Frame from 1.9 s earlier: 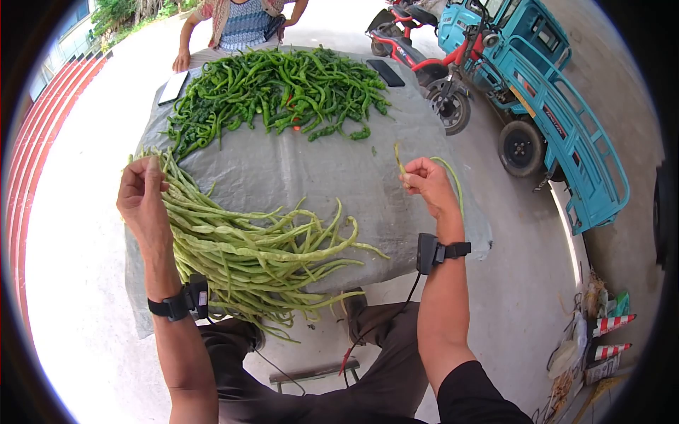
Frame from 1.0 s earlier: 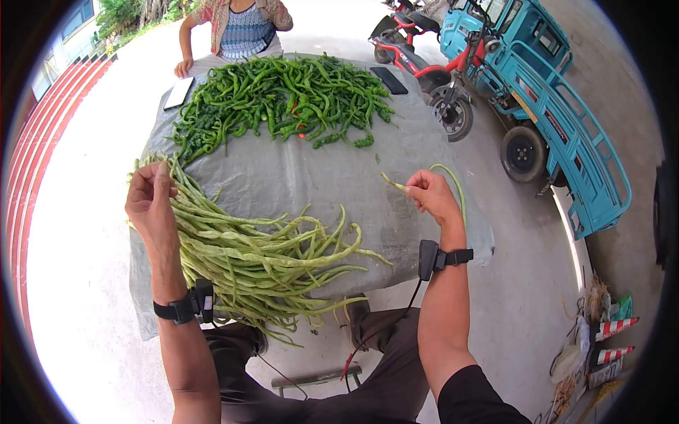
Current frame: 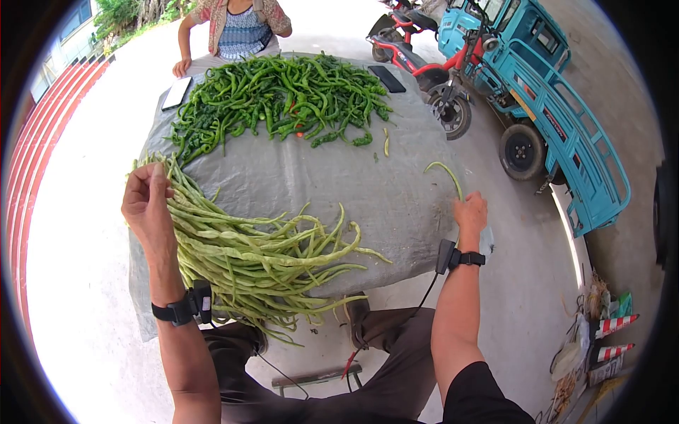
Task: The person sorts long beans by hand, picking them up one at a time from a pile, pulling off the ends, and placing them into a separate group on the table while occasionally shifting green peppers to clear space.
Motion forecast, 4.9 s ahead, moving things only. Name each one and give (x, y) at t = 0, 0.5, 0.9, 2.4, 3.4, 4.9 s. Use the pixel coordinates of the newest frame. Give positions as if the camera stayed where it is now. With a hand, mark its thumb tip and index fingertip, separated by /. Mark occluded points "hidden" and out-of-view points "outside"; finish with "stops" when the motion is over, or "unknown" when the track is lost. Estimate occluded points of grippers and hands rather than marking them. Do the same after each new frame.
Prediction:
long green bean: (458, 190) (461, 194) (460, 182) (311, 135) (271, 155) (243, 165)
left hand: (158, 167)/(161, 168) (165, 166)/(168, 167) (161, 167)/(165, 167) (251, 192)/(259, 180) (215, 176)/(217, 163) (188, 168)/(202, 183)
right hand: (458, 202)/(468, 199) (464, 210)/(468, 209) (456, 192)/(460, 196) (307, 182)/(316, 162) (385, 142)/(383, 132) (386, 139)/(380, 146)

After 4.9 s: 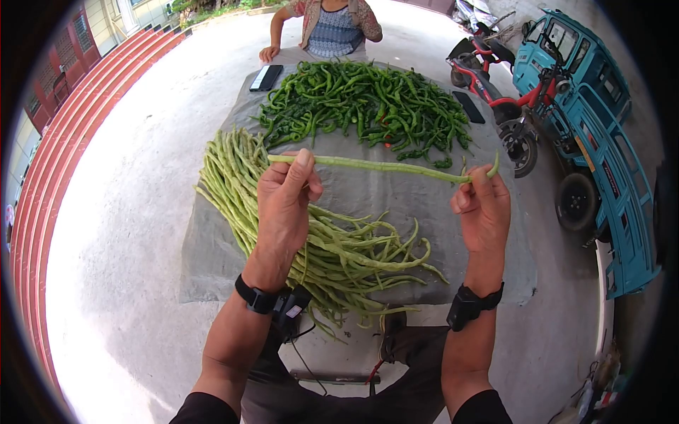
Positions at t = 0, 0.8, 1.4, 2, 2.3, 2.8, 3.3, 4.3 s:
long green bean: (386, 166) (386, 165) (392, 170) (374, 179) (352, 179) (281, 190) (263, 191) (269, 194)
left hand: (301, 152)/(310, 169) (306, 154)/(317, 156) (314, 161)/(318, 151) (302, 155)/(309, 152) (278, 146)/(283, 142) (208, 147)/(201, 151) (211, 153)/(204, 156) (231, 158)/(227, 153)
right hand: (482, 171)/(474, 175) (478, 173)/(474, 176) (471, 179)/(471, 175) (453, 191)/(454, 190) (436, 203)/(438, 200) (352, 219)/(354, 208) (314, 201)/(317, 199) (319, 214)/(323, 208)

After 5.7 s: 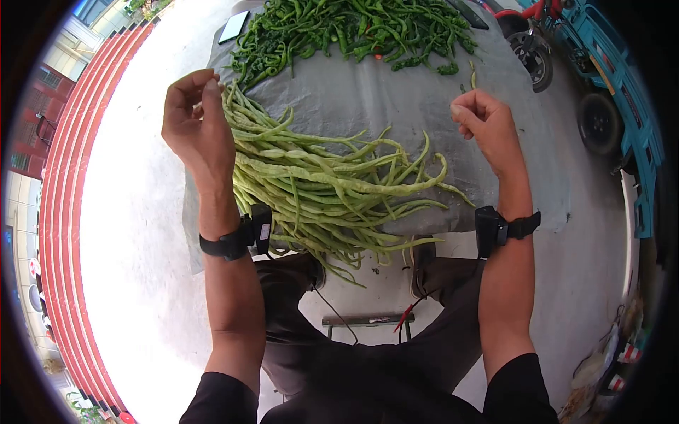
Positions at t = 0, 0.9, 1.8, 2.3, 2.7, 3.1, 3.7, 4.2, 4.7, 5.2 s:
left hand: (211, 82)/(208, 74) (149, 117)/(146, 111) (154, 127)/(151, 123) (165, 126)/(161, 119) (209, 239)/(206, 235) (248, 278)/(246, 272) (257, 280)/(255, 277) stops
right hand: (453, 108)/(454, 110) (426, 112)/(427, 113) (424, 113)/(426, 117) (444, 104)/(444, 111) (532, 192)/(523, 201) (494, 263)/(496, 268) (455, 280)/(462, 279) (450, 280)/(459, 278) (442, 279)/(451, 277) (434, 278)/(443, 277)

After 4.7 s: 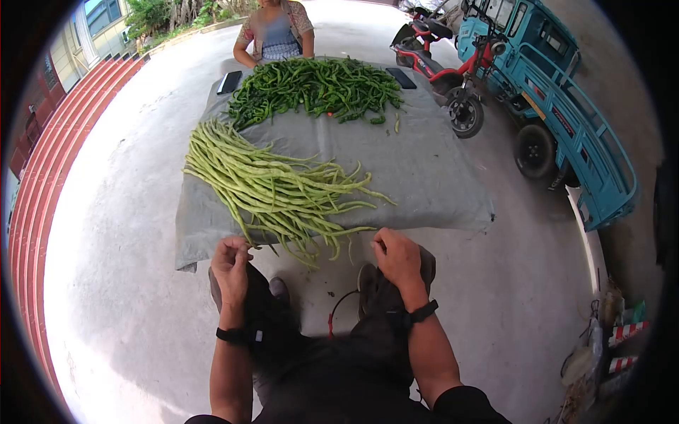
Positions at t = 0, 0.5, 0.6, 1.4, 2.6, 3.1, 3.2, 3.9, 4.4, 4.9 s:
left hand: (245, 246)/(243, 243) (242, 247)/(241, 244) (242, 247)/(241, 244) (239, 245)/(240, 243) (232, 240)/(235, 239) (228, 239)/(231, 240) (226, 236)/(229, 237) (203, 173)/(208, 175) (205, 179)/(203, 181) (204, 177)/(203, 181)
right hand: (375, 244)/(381, 241) (369, 245)/(375, 243) (369, 245)/(375, 243) (370, 246)/(376, 243) (366, 245)/(373, 243) (358, 245)/(365, 243) (356, 244)/(364, 244) (361, 216)/(363, 228) (254, 126)/(266, 135) (221, 149)/(241, 144)

